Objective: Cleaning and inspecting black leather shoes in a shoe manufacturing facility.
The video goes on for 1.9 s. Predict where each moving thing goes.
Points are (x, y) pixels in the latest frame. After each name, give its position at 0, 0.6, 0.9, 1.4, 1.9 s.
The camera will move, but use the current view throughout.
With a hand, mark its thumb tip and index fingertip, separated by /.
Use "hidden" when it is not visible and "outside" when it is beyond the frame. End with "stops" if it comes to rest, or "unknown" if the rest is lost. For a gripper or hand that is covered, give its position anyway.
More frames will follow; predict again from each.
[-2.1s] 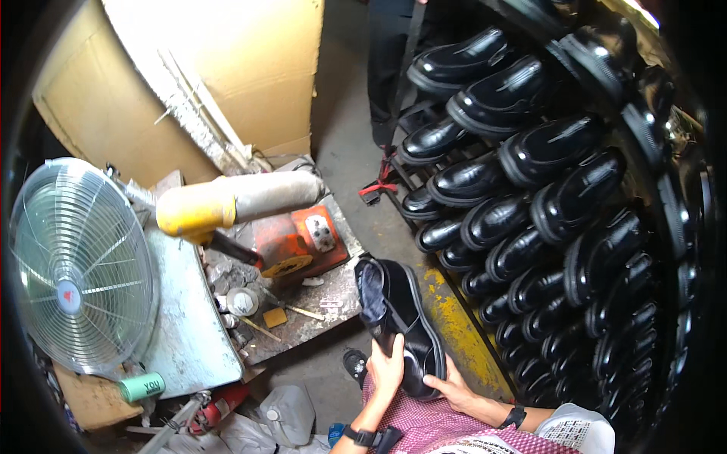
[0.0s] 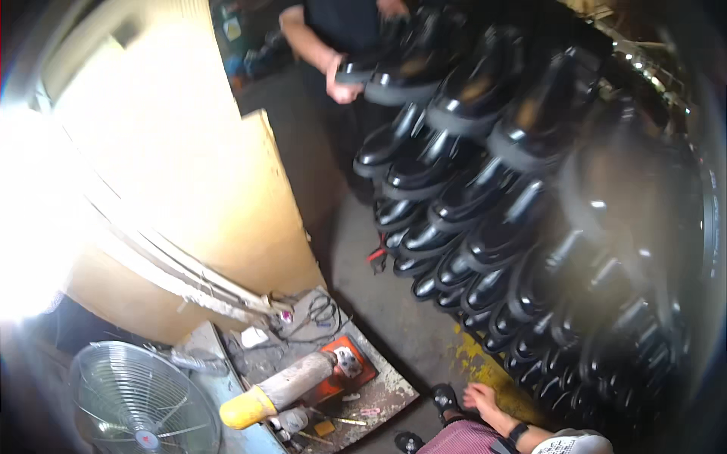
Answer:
wheeled metal rack of black shoes: (500, 210) (500, 210) (500, 210) (579, 321) (539, 266)
right hand: (468, 389)/(468, 385) outside unknown

